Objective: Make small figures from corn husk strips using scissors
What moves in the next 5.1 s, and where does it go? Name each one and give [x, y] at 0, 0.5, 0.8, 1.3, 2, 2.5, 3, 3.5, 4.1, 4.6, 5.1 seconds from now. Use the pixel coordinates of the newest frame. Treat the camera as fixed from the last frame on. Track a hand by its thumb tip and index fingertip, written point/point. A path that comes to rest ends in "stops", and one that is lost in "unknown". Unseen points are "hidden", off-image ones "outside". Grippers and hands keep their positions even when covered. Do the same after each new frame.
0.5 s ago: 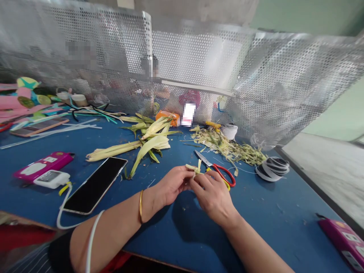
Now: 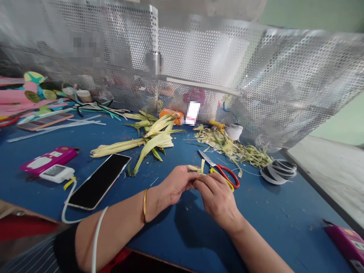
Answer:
small knotted corn husk figure: [199, 171] [199, 169] [199, 171] [199, 170] [202, 179] [205, 184] [208, 185] [204, 178] [206, 179] [203, 171] [202, 170]
left hand: [209, 177]/[206, 176] [204, 170]/[203, 171] [202, 173]/[202, 173] [200, 173]/[201, 171] [207, 180]/[206, 183] [214, 191]/[208, 195] [215, 191]/[207, 200] [208, 172]/[208, 183] [212, 178]/[208, 186] [202, 164]/[207, 170] [202, 171]/[203, 166]
right hand: [200, 186]/[192, 187] [205, 174]/[206, 179] [203, 178]/[209, 190] [202, 179]/[207, 193] [206, 172]/[207, 179] [204, 174]/[203, 177] [208, 174]/[209, 179] [216, 164]/[211, 167] [211, 170]/[212, 176] [205, 175]/[204, 182] [207, 172]/[207, 182]

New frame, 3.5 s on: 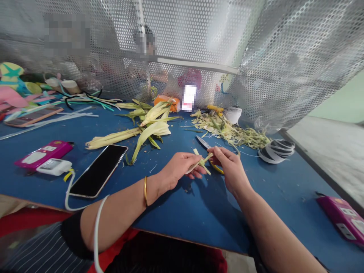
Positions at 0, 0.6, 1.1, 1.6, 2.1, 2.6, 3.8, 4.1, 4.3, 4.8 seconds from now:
small knotted corn husk figure: [201, 162] [203, 162] [199, 155] [199, 154] [200, 155] [202, 155] [204, 162] stops
left hand: [205, 156]/[205, 166] [209, 161]/[205, 169] [199, 148]/[204, 154] [199, 155]/[200, 150] [200, 157]/[201, 155] [199, 152]/[204, 153] [207, 159]/[207, 165] [204, 153]/[207, 157] [205, 156]/[209, 158] [204, 159]/[207, 158]
right hand: [213, 147]/[208, 151] [207, 153]/[209, 159] [202, 159]/[201, 165] [204, 156]/[204, 165] [203, 159]/[201, 160] [203, 158]/[199, 159] [208, 153]/[207, 157] [207, 152]/[208, 158] [207, 153]/[209, 160] [207, 155]/[206, 159]

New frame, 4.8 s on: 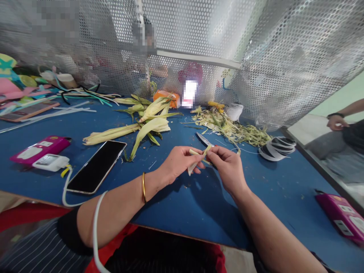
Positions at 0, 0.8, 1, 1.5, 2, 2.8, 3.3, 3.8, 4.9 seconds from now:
small knotted corn husk figure: [202, 157] [203, 158] [201, 158] [200, 157] [202, 159] [204, 159] [206, 158] [203, 157] [207, 151]
left hand: [204, 156]/[206, 155] [209, 162]/[205, 162] [203, 159]/[203, 162] [203, 155]/[203, 160] [206, 161]/[205, 163] [204, 160]/[205, 163] [208, 158]/[206, 164] [206, 153]/[206, 160] [197, 136]/[199, 146]
right hand: [207, 152]/[206, 156] [205, 153]/[206, 156] [205, 154]/[205, 158] [203, 153]/[204, 157] [204, 152]/[206, 158] [205, 151]/[207, 159] [207, 149]/[208, 158] [208, 149]/[209, 156] [215, 144]/[214, 152]

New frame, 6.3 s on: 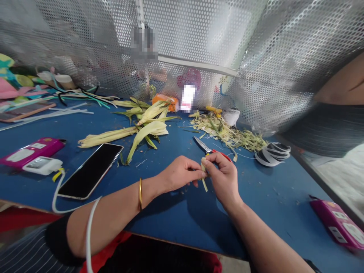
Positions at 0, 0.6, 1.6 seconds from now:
small knotted corn husk figure: [203, 170] [199, 162] [196, 162]
left hand: [208, 174]/[204, 183] [204, 162]/[201, 168] [201, 155]/[201, 163]

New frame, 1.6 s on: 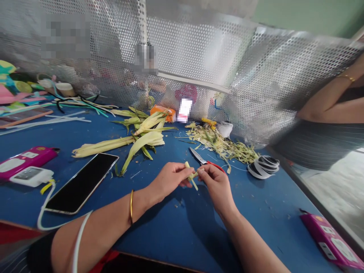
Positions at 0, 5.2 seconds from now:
broad corn husk leaf: [144, 140] [174, 159]
left hand: [197, 168]/[196, 176] [180, 153]/[180, 158]
right hand: [198, 169]/[198, 174] [190, 150]/[192, 151]

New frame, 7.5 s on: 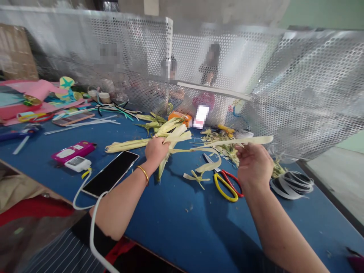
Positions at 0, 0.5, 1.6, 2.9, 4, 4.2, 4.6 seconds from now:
broad corn husk leaf: [169, 146] [162, 137] stops
long pale corn husk strip: [239, 141] [271, 135] [260, 135] [221, 143] [237, 146] [241, 145] [233, 144]
left hand: [169, 143]/[167, 146] [158, 140]/[157, 142] [213, 170]/[214, 173] [214, 147]/[210, 153] [219, 154]/[214, 159] [214, 150]/[209, 154] [208, 145]/[202, 150]
right hand: [248, 144]/[251, 148] [283, 145]/[288, 144] [262, 138]/[261, 143] [220, 149]/[222, 155] [239, 141]/[236, 143] [250, 138]/[247, 143] [254, 139]/[254, 142]

